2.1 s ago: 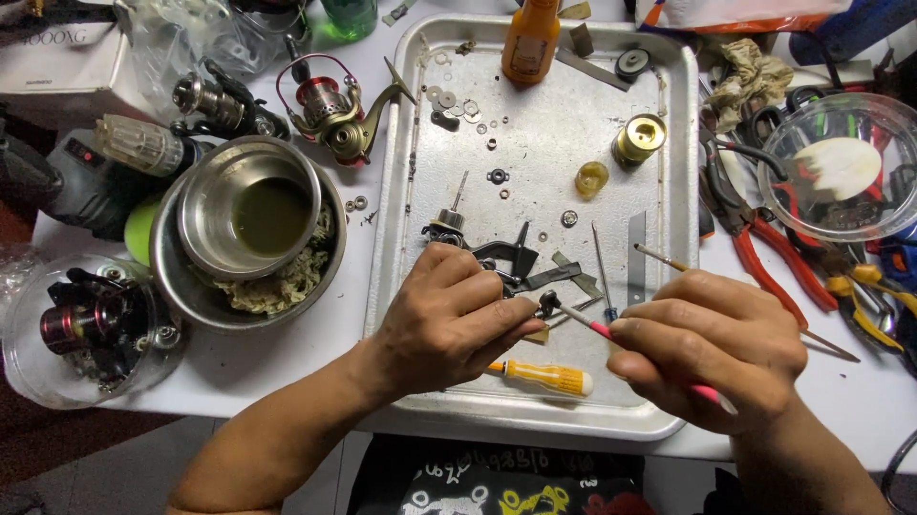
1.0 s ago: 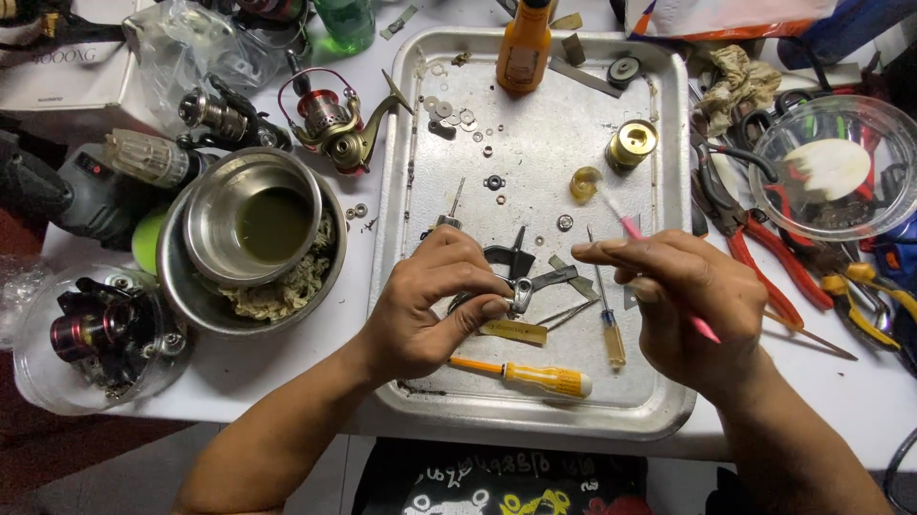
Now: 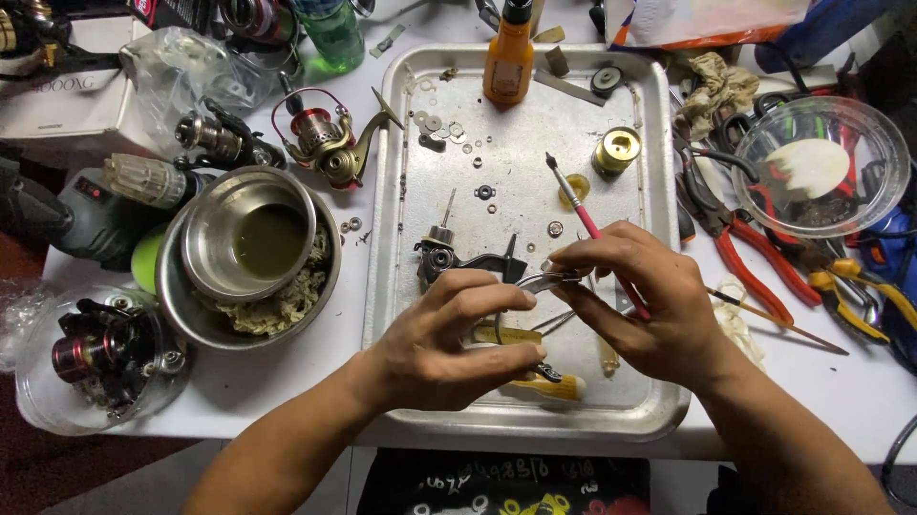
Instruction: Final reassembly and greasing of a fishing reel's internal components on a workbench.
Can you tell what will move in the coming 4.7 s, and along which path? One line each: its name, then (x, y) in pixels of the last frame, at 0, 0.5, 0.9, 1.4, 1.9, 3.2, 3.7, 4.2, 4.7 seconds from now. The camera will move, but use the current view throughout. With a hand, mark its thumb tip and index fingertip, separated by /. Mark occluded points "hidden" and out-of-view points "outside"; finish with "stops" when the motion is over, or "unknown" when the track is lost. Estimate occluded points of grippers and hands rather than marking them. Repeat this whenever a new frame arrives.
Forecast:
pink-handled grease brush: (593, 232) (602, 270) (650, 325) (628, 317) (618, 315) (583, 213) (596, 201) (593, 261) (588, 255)
bail wire with black arm: (533, 286) (523, 319) (490, 305) (488, 304) (491, 301) (445, 220) (476, 254) (490, 280) (492, 278)
left hand: (536, 357)/(538, 351) (509, 322)/(526, 308) (489, 292)/(516, 281) (494, 291)/(519, 284) (494, 287)/(520, 276) (434, 247)/(461, 223) (460, 301)/(475, 270) (496, 319)/(507, 296) (495, 320)/(505, 300)
right hand: (555, 292)/(556, 261) (546, 344)/(552, 281) (684, 323)/(618, 296) (679, 305)/(624, 293) (682, 298)/(625, 291) (644, 234)/(613, 180) (625, 207)/(644, 151) (613, 229)/(620, 219) (607, 235)/(616, 228)

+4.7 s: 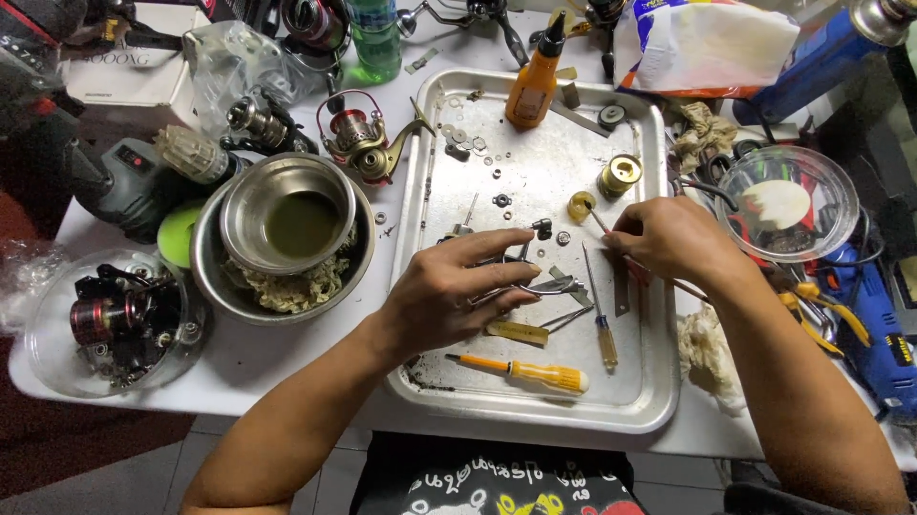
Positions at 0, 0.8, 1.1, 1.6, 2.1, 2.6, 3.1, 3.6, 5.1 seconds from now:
pink-handled grease brush: (616, 240) (638, 219) stops
bail wire with black arm: (529, 257) (539, 252) (511, 243) (513, 265) (601, 203) (622, 231) (601, 244) (587, 243) (554, 249)
black reel rotor: (498, 302) (498, 302) (498, 302) (498, 302) (498, 302) (497, 300) (518, 259) (525, 252) (498, 269)
left hand: (529, 295)/(538, 278) (522, 281)/(536, 262) (503, 245)/(524, 260) (478, 230)/(502, 260) (487, 256)/(495, 245) (478, 320)/(522, 289) (516, 287)/(522, 228) (495, 237)/(527, 231) (473, 212)/(506, 233)
right hand: (613, 242)/(619, 238) (706, 232)/(684, 243) (622, 256)/(593, 260) (558, 263)/(549, 255) (646, 203)/(641, 190) (654, 226)/(654, 226) (642, 238)/(641, 235) (623, 243)/(620, 241) (557, 287)/(554, 286)

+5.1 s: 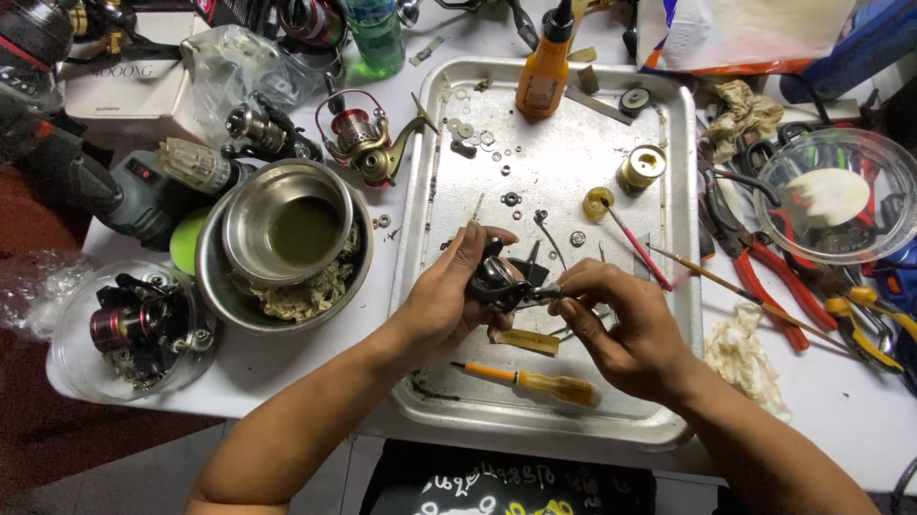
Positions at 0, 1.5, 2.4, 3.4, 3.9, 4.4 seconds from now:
bail wire with black arm: (559, 260) (549, 275) (560, 261) (560, 235) (564, 234) (576, 242)
black reel rotor: (497, 282) (503, 280) (512, 279) stops
left hand: (469, 222)/(509, 241) (528, 313)/(524, 247) (532, 313)/(536, 253) (525, 308)/(538, 261) (523, 305)/(545, 252) (521, 310)/(542, 248)

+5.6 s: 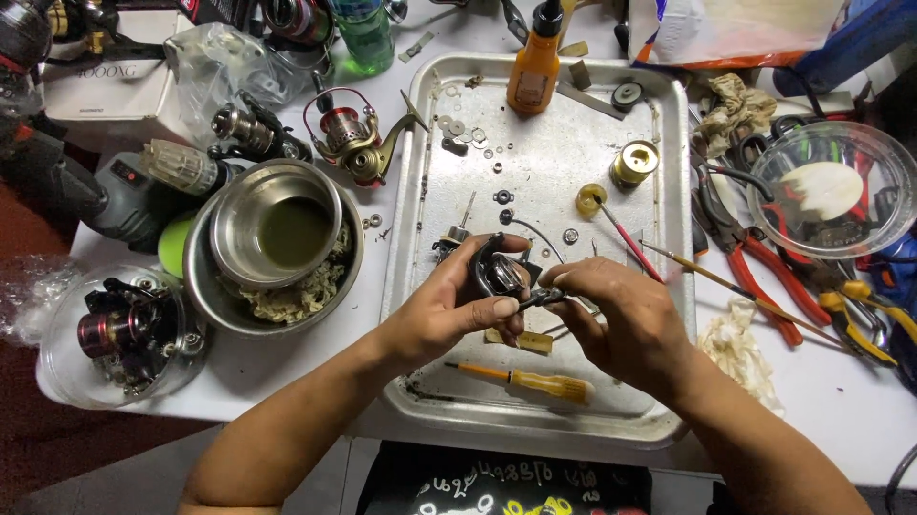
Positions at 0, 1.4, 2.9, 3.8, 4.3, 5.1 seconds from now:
bail wire with black arm: (552, 257) (561, 308) (347, 161) (358, 162) (368, 166) (491, 251)
black reel rotor: (502, 276) (535, 318) (300, 188) (310, 187) (319, 191) (452, 254)
left hand: (512, 301)/(523, 241) (555, 342)/(551, 303) (337, 202)/(271, 158) (347, 206)/(292, 157) (358, 208)/(309, 158) (477, 272)/(469, 233)
right hand: (553, 301)/(552, 286) (574, 312)/(559, 304) (441, 169)/(425, 161) (418, 179)/(429, 172) (442, 169)/(423, 157) (493, 235)/(493, 226)

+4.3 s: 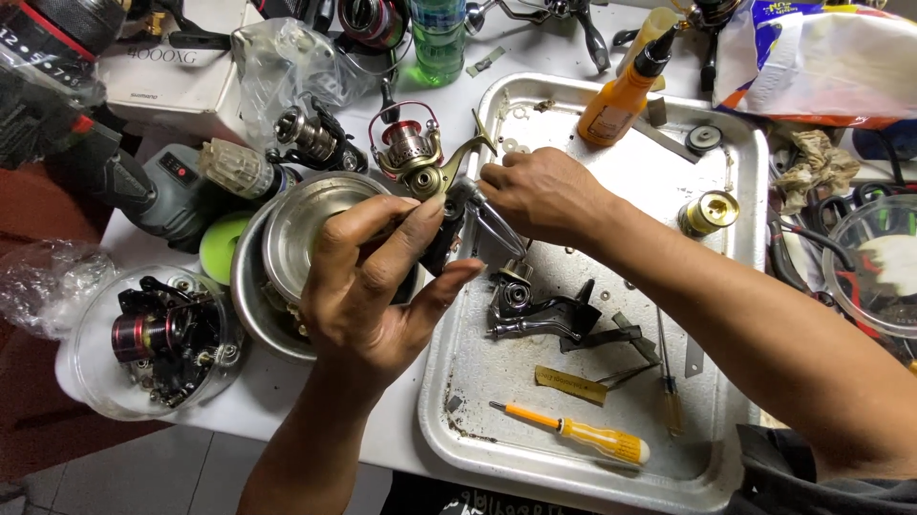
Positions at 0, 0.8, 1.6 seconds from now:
bail wire with black arm: (493, 222) (618, 329) (618, 329)
black reel rotor: (436, 243) (564, 321) (562, 326)
left hand: (470, 263)/(433, 209) (582, 339)/(594, 306) (582, 354)/(587, 309)
right hand: (505, 195)/(487, 180) (635, 319)/(630, 306) (647, 349)/(652, 339)

